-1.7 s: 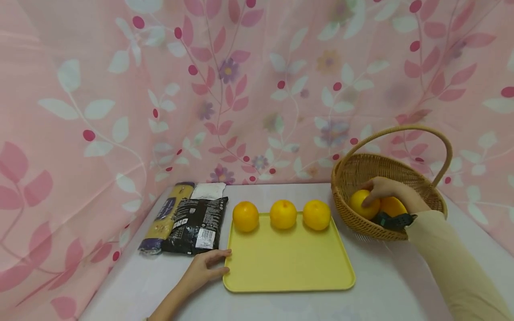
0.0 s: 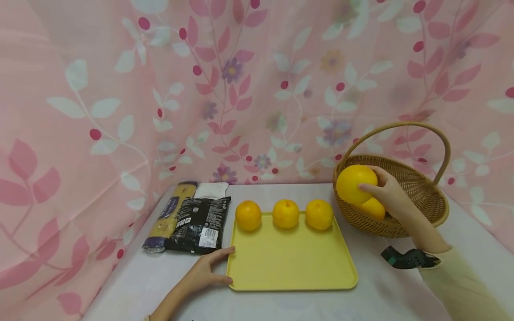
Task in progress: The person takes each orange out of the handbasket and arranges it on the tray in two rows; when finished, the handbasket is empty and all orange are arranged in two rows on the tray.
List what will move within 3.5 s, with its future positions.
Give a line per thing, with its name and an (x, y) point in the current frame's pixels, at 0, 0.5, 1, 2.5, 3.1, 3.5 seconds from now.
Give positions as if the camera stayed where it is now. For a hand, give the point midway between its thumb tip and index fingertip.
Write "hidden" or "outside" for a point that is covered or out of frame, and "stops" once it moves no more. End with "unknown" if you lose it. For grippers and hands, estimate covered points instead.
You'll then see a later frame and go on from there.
orange: (357, 185) (321, 199) (266, 236) (249, 263) stops
right hand: (358, 176) (321, 192) (265, 229) (254, 253) (334, 186) (380, 145)

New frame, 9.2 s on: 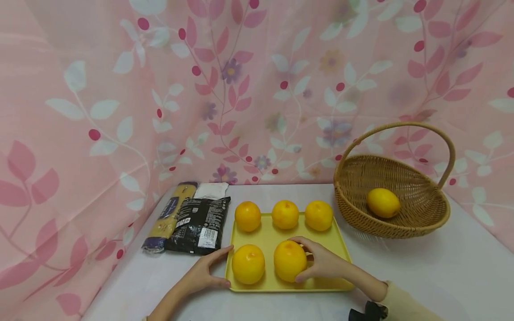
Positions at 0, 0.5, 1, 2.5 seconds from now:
right hand: (289, 259) (287, 260) (286, 258) (369, 147)

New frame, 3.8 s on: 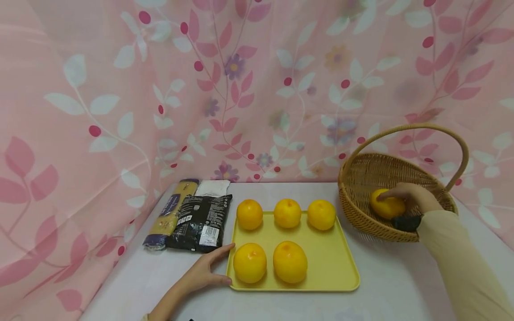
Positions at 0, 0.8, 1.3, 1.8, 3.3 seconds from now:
orange: (388, 203) (388, 176) (381, 179) (362, 208) (338, 263)
right hand: (386, 199) (388, 169) (384, 173) (365, 205) (337, 261)

